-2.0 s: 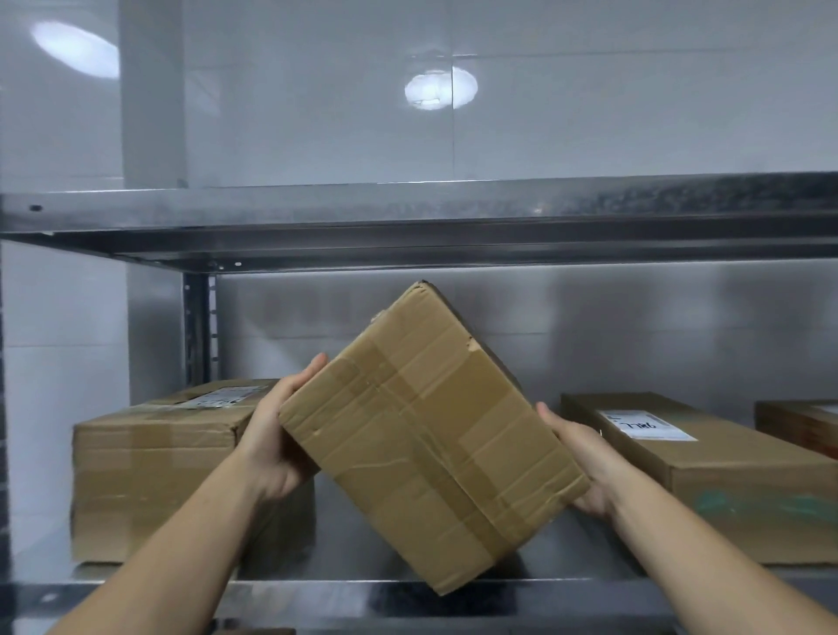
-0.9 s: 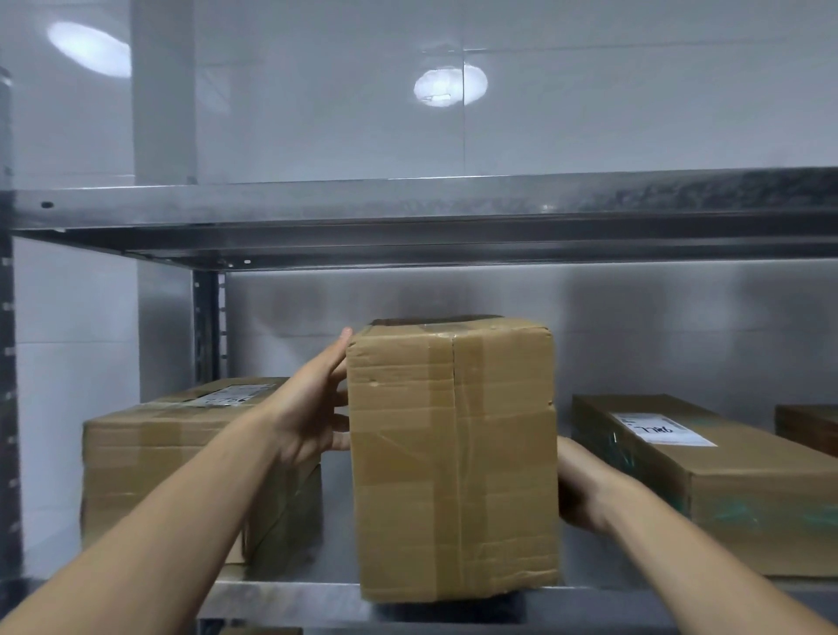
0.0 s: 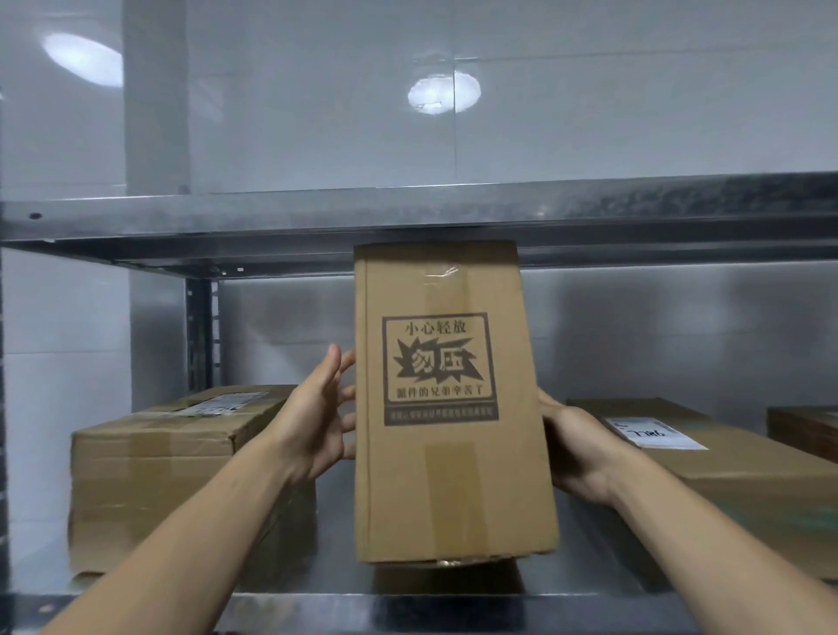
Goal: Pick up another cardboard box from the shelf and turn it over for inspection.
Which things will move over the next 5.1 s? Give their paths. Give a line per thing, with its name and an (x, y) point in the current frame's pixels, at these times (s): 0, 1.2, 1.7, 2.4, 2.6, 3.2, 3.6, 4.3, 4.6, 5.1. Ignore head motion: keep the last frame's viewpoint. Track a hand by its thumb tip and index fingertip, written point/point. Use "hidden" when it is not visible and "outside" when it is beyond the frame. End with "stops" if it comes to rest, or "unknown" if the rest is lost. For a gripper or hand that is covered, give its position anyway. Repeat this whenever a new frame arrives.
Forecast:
large brown cardboard box with black print: (452, 403) (441, 420) (443, 396) (439, 465) (446, 466) (466, 467) (442, 464) (454, 486) stops
left hand: (337, 344)/(380, 354) (357, 370)/(376, 371) (362, 354)/(391, 385) (364, 387)/(380, 400) unknown
right hand: (513, 393)/(496, 378) (509, 388)/(498, 400) (512, 349)/(491, 366) (496, 381)/(491, 407) unknown

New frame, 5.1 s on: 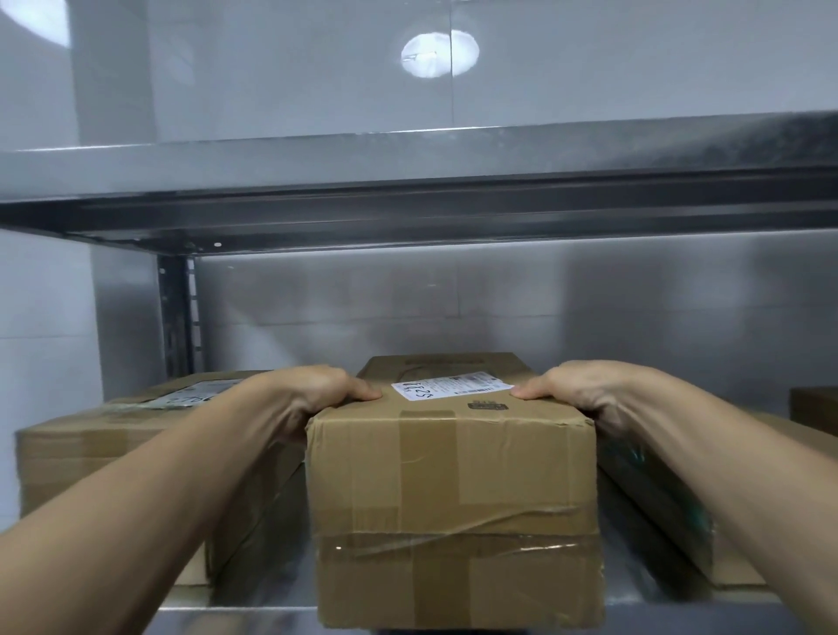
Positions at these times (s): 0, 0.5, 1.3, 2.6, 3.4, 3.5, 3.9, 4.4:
large brown cardboard box with black print: (453, 484) (445, 421) (442, 417) (437, 432) (439, 389) (440, 370) (446, 399) (446, 481)
left hand: (378, 396)/(373, 414) (357, 338)/(358, 371) (302, 311)/(324, 382) (346, 287)/(338, 291) (335, 246)/(338, 278) (332, 249)/(338, 283) (304, 317)/(348, 358) (354, 380)/(349, 423)
right hand: (508, 398)/(517, 417) (514, 337)/(511, 377) (578, 296)/(559, 369) (505, 287)/(505, 300) (536, 242)/(537, 270) (552, 239)/(543, 274) (584, 302)/(538, 349) (513, 389)/(528, 420)

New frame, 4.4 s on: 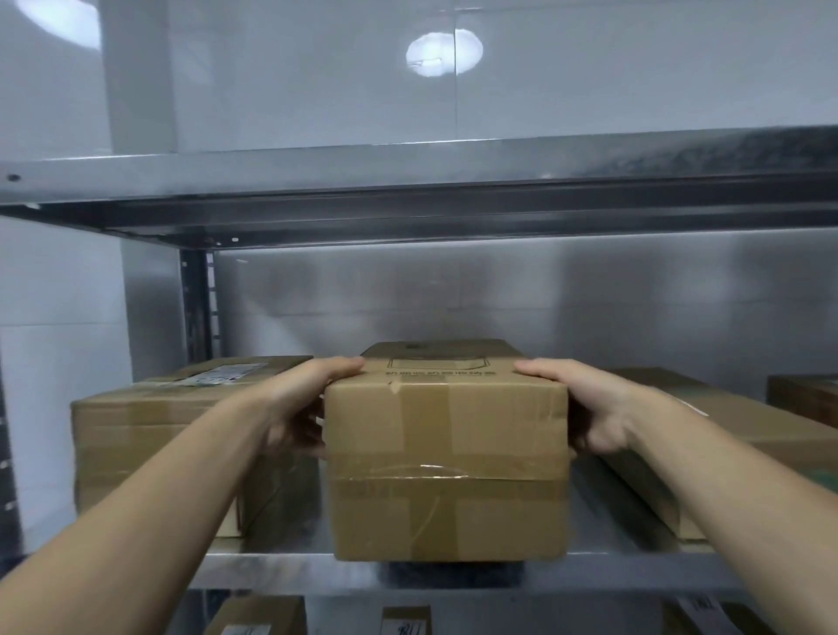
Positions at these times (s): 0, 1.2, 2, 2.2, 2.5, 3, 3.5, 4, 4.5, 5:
large brown cardboard box with black print: (448, 448) (458, 442) (458, 429) (444, 446) (443, 457) (442, 456) (444, 457) (448, 459) (454, 379) (444, 371)
left hand: (367, 360)/(363, 399) (341, 347)/(336, 413) (355, 338)/(363, 352) (367, 324)/(363, 348) (380, 323)/(374, 354) (392, 319)/(386, 353) (395, 332)/(396, 351) (396, 333)/(395, 352) (388, 290)/(387, 298) (337, 286)/(381, 308)
right hand: (507, 369)/(520, 396) (525, 373)/(538, 395) (512, 378)/(505, 415) (489, 372)/(479, 419) (498, 352)/(498, 399) (479, 299)/(484, 353) (474, 328)/(495, 356) (477, 328)/(490, 351) (505, 276)/(493, 319) (537, 290)/(492, 322)

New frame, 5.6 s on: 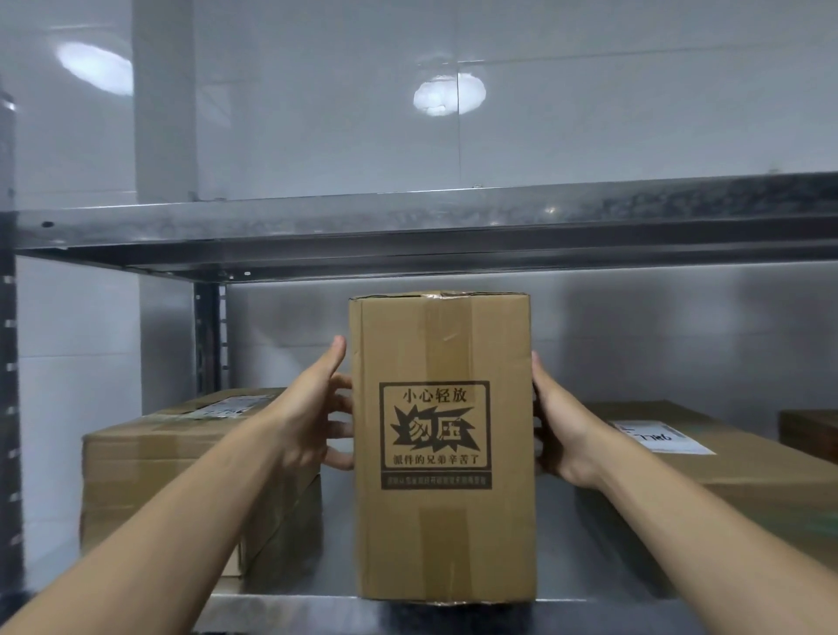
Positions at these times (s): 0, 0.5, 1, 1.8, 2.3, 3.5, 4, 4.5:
large brown cardboard box with black print: (444, 448) (441, 450) (444, 450) (444, 391) (447, 369) (441, 470) (447, 470) (459, 453)
left hand: (345, 339)/(378, 396) (388, 291)/(377, 324) (386, 313)/(389, 325) (392, 295)/(384, 310) (379, 316)/(382, 346) (392, 366)/(383, 400) (381, 349)/(381, 408) (356, 425)/(359, 486)
right hand: (532, 354)/(516, 402) (481, 284)/(480, 329) (485, 319)/(494, 317) (492, 304)/(490, 323) (501, 346)/(501, 320) (475, 371)/(490, 385) (482, 361)/(495, 380) (534, 370)/(533, 384)

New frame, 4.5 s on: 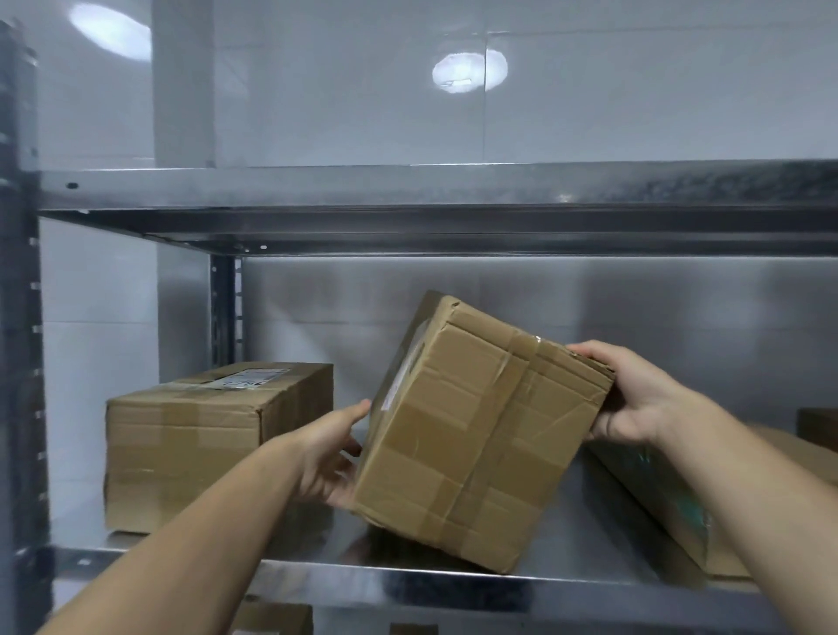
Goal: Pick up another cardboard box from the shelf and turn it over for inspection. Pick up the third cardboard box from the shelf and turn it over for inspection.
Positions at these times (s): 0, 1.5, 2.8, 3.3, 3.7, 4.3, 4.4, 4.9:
large brown cardboard box with black print: (475, 435) (459, 457) (419, 447) stops
slim cardboard box with green-patterned tape: (687, 503) (687, 503) (687, 503) (687, 503) (825, 502) (778, 486) (774, 487) (787, 487)
left hand: (374, 402)/(375, 462) (374, 387)/(368, 399) (653, 347)/(669, 352) (671, 401)/(667, 409) (703, 421)/(702, 445) (671, 445)/(668, 460) (666, 444)/(664, 459) (673, 447)/(681, 459)
right hand: (559, 354)/(558, 368) (557, 388)/(529, 433) outside (837, 403)/outside (810, 426)/(803, 439) (794, 438)/(793, 466) (791, 442)/(796, 472) (799, 449)/(814, 468)

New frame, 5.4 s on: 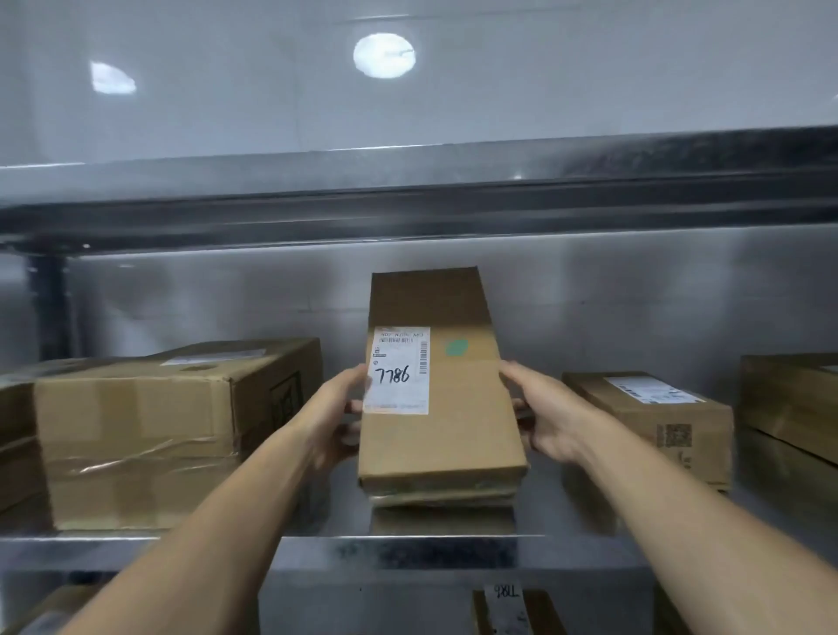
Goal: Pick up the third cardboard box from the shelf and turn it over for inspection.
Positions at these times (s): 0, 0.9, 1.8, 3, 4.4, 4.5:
slim cardboard box with green-patterned tape: (437, 390) (435, 375) (437, 404) (429, 421) (434, 386) (430, 391)
left hand: (368, 372)/(390, 396) (364, 358)/(381, 368) (351, 357)/(379, 373) (363, 348)/(376, 345) (384, 344)/(390, 323) (371, 330)/(383, 320)
right hand: (498, 367)/(489, 377) (499, 344)/(486, 354) (502, 335)/(487, 353) (481, 390)/(471, 396) (455, 351)/(448, 383) (454, 349)/(442, 383)

